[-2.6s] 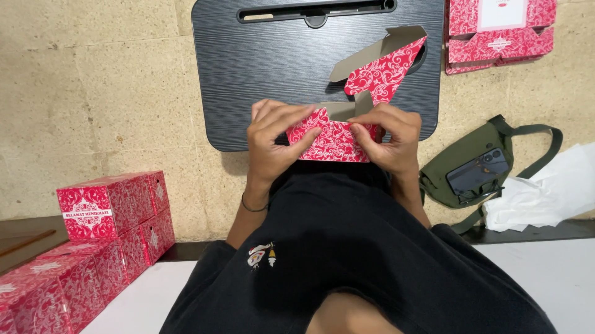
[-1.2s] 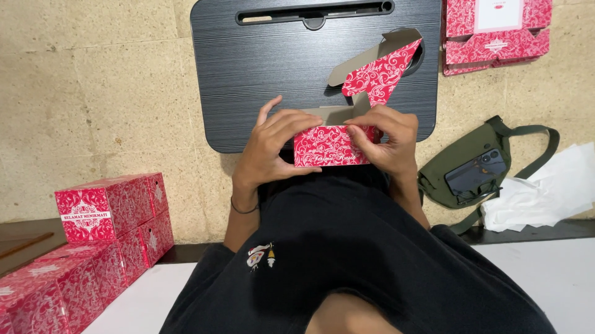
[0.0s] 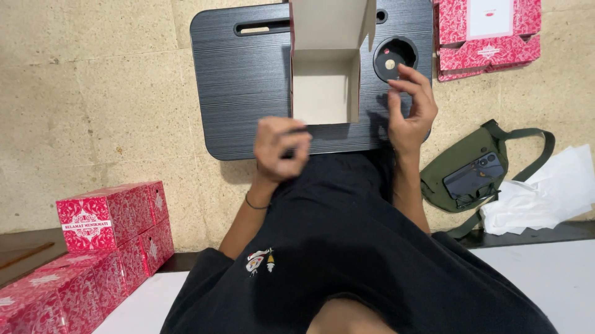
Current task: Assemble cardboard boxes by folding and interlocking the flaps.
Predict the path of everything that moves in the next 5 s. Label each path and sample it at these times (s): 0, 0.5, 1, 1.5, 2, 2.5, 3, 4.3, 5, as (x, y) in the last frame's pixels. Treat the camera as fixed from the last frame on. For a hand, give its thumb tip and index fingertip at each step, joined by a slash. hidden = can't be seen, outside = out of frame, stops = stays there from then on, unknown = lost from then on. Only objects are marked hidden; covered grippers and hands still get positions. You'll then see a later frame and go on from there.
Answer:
red patterned cardboard box: (326, 74) (328, 76) (324, 76) (328, 87) (328, 90) (321, 87) (319, 84) (315, 81) (314, 79)
left hand: (305, 139)/(306, 138) (299, 81)/(290, 80) (283, 84)/(268, 43) (287, 84)/(285, 76) (268, 92)/(277, 88) (298, 125)/(297, 123) (294, 121)/(295, 121) stops
right hand: (395, 87)/(390, 83) (370, 71)/(372, 74) (363, 77)/(376, 53) (364, 82)/(372, 70) (371, 89)/(372, 84) (350, 119)/(356, 111) (349, 113)/(356, 104) (347, 105)/(354, 103) (348, 104)/(350, 106)

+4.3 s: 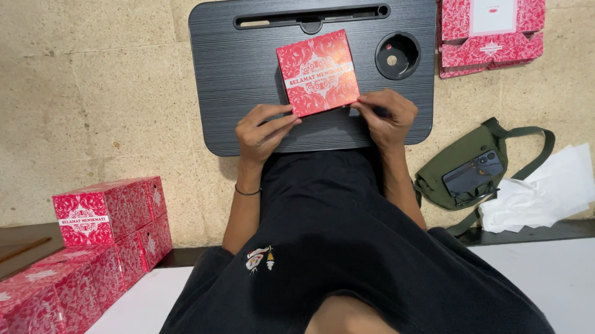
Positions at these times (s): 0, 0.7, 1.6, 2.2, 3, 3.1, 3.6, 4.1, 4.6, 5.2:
red patterned cardboard box: (318, 74) (318, 73) (319, 71) (309, 93) (156, 115) (67, 145) (24, 225) (19, 234) (24, 205) (24, 205)
left hand: (297, 117)/(298, 117) (295, 116)/(296, 115) (304, 120)/(298, 109) (265, 111)/(261, 91) (195, 147)/(154, 79) (133, 141)/(62, 113) (70, 219)/(1, 194) (73, 230)/(6, 205) (69, 220)/outside (205, 88)/(170, 61)
right hand: (350, 99)/(357, 98) (351, 99)/(354, 101) (367, 99)/(369, 88) (321, 155)/(317, 143) (341, 128)/(339, 123) (340, 126)/(338, 122) (334, 124)/(333, 119) (333, 122)/(332, 116) (329, 122)/(329, 115) (436, 35)/(465, 17)

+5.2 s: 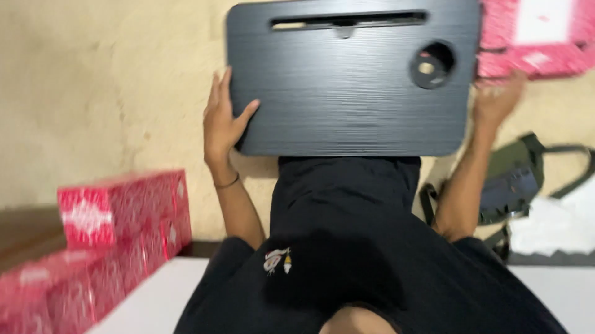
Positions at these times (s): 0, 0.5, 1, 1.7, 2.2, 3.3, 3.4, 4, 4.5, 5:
flat red and grey box blank: (541, 23) (541, 23) (528, 47) outside outside (374, 128) (379, 129) (283, 80) (265, 97) (271, 95)
left hand: (257, 100)/(228, 69) (265, 86)/(236, 56) (263, 89)/(236, 56) (256, 100)/(230, 68) (255, 100)/(229, 69) (294, 125)/(298, 103) (294, 125)/(301, 106) (197, 106)/(189, 89) (275, 112)/(269, 87) (345, 132)/(346, 99)
right hand: (484, 80)/(518, 69) (460, 72)/(494, 55) (477, 85)/(472, 91) (555, 44)/(552, 51) outside (278, 146)/(279, 131) (278, 146)/(281, 137) (279, 185)/(274, 176) (365, 112)/(365, 108) (360, 113)/(361, 108)

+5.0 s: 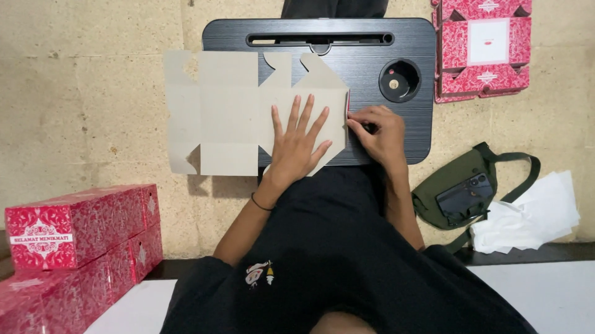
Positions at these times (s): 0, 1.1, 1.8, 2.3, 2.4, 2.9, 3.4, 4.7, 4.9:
left hand: (333, 141)/(330, 108) (345, 144)/(336, 108) (345, 146)/(333, 107) (344, 145)/(334, 107) (344, 144)/(334, 106) (344, 144)/(334, 106) (337, 138)/(334, 107) (340, 141)/(333, 107) (342, 142)/(333, 106)
right hand: (346, 120)/(347, 116) (346, 93)/(357, 98) (344, 132)/(353, 134) (342, 117)/(347, 111) (345, 103)/(351, 98) (346, 99)/(354, 101) (346, 120)/(351, 120) (342, 115)/(351, 115) (343, 94)/(356, 102)

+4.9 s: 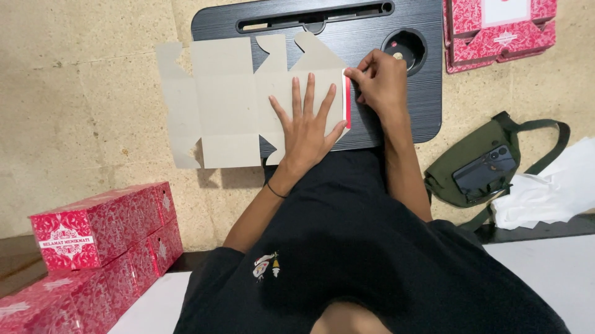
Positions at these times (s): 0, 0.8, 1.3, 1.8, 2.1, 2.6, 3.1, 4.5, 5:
left hand: (347, 121)/(335, 84) (346, 122)/(334, 83) (345, 122)/(335, 85) (345, 122)/(335, 86) (344, 122)/(334, 86) (313, 174)/(322, 109) (311, 173)/(323, 121) (316, 121)/(310, 104) (337, 128)/(313, 112)
right hand: (344, 69)/(359, 77) (344, 70)/(363, 83) (350, 89)/(359, 94) (349, 100)/(357, 105) (350, 115)/(358, 118) (351, 118)/(344, 83) (349, 118)/(344, 81) (341, 131)/(348, 124) (341, 133)/(349, 126)

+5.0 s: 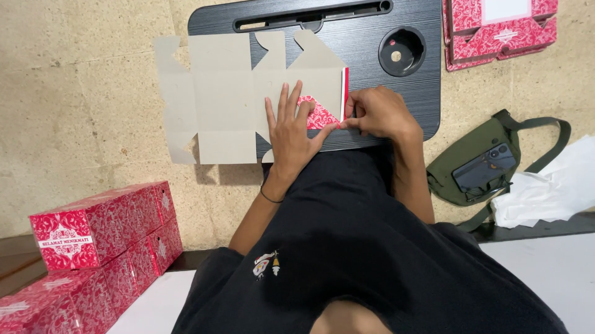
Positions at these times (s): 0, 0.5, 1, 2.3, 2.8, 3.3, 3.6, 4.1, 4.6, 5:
left hand: (338, 124)/(314, 108) (300, 126)/(313, 109) (313, 116)/(309, 109) (308, 122)/(323, 85) (315, 119)/(324, 85) stops
right hand: (342, 129)/(350, 122) (347, 127)/(352, 122) (344, 92)/(348, 78) (338, 102)/(335, 77) (314, 115)/(336, 73) (313, 108)/(339, 70) (315, 106)/(343, 68) (312, 103)/(353, 58) (321, 110)/(351, 64) (325, 142)/(344, 99)

